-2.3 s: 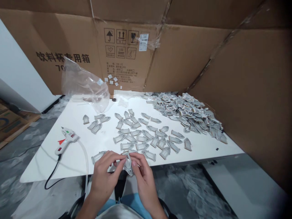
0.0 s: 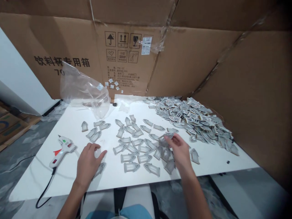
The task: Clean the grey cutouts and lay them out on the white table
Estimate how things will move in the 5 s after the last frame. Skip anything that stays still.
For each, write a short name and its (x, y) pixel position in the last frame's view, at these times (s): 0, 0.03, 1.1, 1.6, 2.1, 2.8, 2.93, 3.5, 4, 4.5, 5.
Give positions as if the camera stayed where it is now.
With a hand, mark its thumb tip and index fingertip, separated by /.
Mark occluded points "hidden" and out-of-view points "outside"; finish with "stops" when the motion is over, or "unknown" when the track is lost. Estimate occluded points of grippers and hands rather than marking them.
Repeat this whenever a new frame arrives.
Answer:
grey arched cutout: (168, 136) (166, 140) (127, 177) (125, 181) (125, 186) (130, 176) (130, 174) (194, 147) (194, 142) (164, 166) (134, 188)
left hand: (104, 150)/(100, 149) (104, 149)/(100, 149) (121, 176)/(119, 172) (120, 176)/(120, 174) (123, 181)/(120, 178) (125, 173)/(125, 174) (127, 170)/(125, 171) (96, 146)/(99, 144) (97, 146)/(97, 145) (103, 148)/(102, 149) (128, 182)/(129, 179)
right hand: (165, 135)/(166, 134) (163, 139)/(164, 137) (134, 179)/(133, 170) (130, 184)/(130, 173) (128, 185)/(129, 180) (135, 174)/(136, 173) (135, 172)/(138, 172) (189, 143)/(191, 143) (192, 140)/(195, 142) (158, 165)/(162, 158) (131, 190)/(133, 176)

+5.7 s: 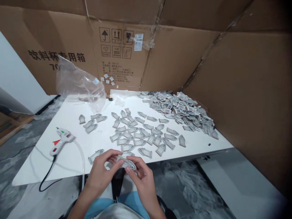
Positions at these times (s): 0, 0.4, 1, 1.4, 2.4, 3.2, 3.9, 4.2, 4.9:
grey arched cutout: (127, 163) (142, 126) (136, 110) (137, 113) stops
grey arched cutout: hidden hidden hidden hidden (161, 108) (129, 163) (125, 170) (126, 167) (126, 167)
left hand: (122, 159)/(122, 153) (113, 149)/(111, 145) (98, 134)/(98, 132) (96, 134)/(97, 135) (97, 137)/(95, 138) (119, 158)/(118, 159) (117, 164)/(122, 165) (120, 175)/(129, 174) (123, 178)/(129, 173)
right hand: (127, 166)/(126, 158) (140, 126)/(139, 124) (138, 111)/(138, 111) (139, 113)/(139, 114) (159, 109)/(159, 108) (135, 149)/(129, 152) (128, 155)/(122, 154) (129, 154)/(123, 154) (127, 158)/(125, 156)

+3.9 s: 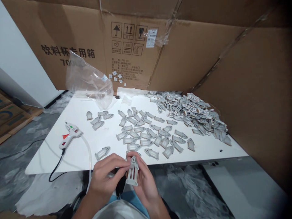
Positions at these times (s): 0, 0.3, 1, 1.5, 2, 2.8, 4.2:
grey arched cutout: (133, 171) (134, 168) (133, 167) (120, 156) (119, 150) stops
grey arched cutout: hidden hidden hidden hidden hidden (166, 121) (129, 192)
left hand: (126, 165)/(132, 166) (130, 176)/(138, 176) (131, 179)/(136, 175) (119, 167)/(123, 162) (107, 141)/(104, 140) (113, 143)/(112, 141) (119, 208)/(130, 209)
right hand: (137, 156)/(130, 155) (138, 155)/(131, 154) (135, 159)/(132, 156) (144, 159)/(141, 157) (176, 127)/(175, 129) (170, 120)/(168, 117) (135, 184)/(127, 176)

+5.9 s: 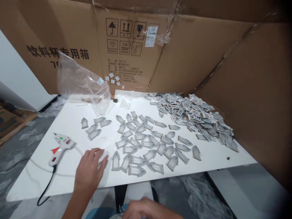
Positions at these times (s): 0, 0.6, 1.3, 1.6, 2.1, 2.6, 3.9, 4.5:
grey arched cutout: hidden (162, 114) (140, 154) (130, 190) outside (124, 205) (119, 174) (119, 174)
left hand: (106, 157)/(105, 151) (102, 143)/(101, 146) (116, 165)/(115, 161) (121, 192)/(128, 190) outside (120, 201)/(120, 198) (101, 149)/(95, 152) (102, 149)/(99, 148)

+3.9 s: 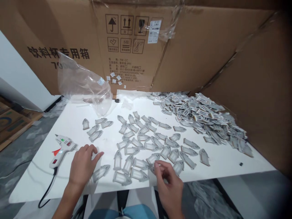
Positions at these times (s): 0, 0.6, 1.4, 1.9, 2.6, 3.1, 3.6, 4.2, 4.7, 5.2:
grey arched cutout: hidden hidden (171, 112) (168, 115) (126, 188) (125, 191) (142, 191) (202, 188) (197, 175) (192, 169)
left hand: (101, 152)/(96, 155) (103, 152)/(100, 151) (104, 150)/(104, 151) (100, 156)/(99, 155) (121, 204)/(131, 199) (121, 209)/(132, 205) (134, 217)/(146, 209) (117, 193)/(121, 184) (105, 165)/(103, 164) (105, 155)/(103, 156)
right hand: (156, 165)/(155, 165) (160, 159)/(160, 158) (169, 113)/(170, 112) (162, 112)/(165, 117) (139, 185)/(121, 176) (134, 192)/(122, 177) (143, 194)/(139, 187) (200, 184)/(205, 181) (200, 174)/(205, 174) (202, 153)/(202, 155)

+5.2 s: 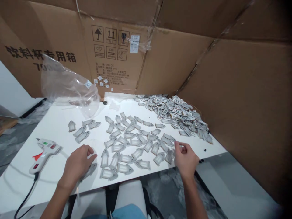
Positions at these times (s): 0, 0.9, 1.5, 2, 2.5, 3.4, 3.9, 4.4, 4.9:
grey arched cutout: hidden (158, 121) (126, 176) (119, 196) (117, 181) (147, 125) stops
grey arched cutout: hidden hidden hidden hidden hidden hidden (160, 111) (156, 116) (112, 164)
left hand: (93, 153)/(91, 154) (93, 159)/(95, 159) (119, 178)/(120, 179) (111, 200)/(112, 202) (114, 186)/(115, 176) (100, 143)/(101, 138) (99, 139)/(97, 141) (96, 139)/(93, 142) (98, 161)/(98, 162)
right hand: (175, 142)/(176, 144) (158, 120)/(158, 121) (129, 181)/(126, 174) (122, 212)/(118, 200) (120, 189)/(119, 183) (152, 119)/(153, 117) (158, 112)/(160, 111) (162, 117)/(159, 114) (123, 168)/(120, 167)

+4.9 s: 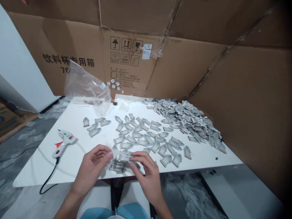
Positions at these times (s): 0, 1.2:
grey arched cutout: (123, 156) (123, 171)
left hand: (112, 152)/(111, 153) (119, 167)/(119, 166)
right hand: (133, 162)/(131, 160) (129, 176)/(130, 168)

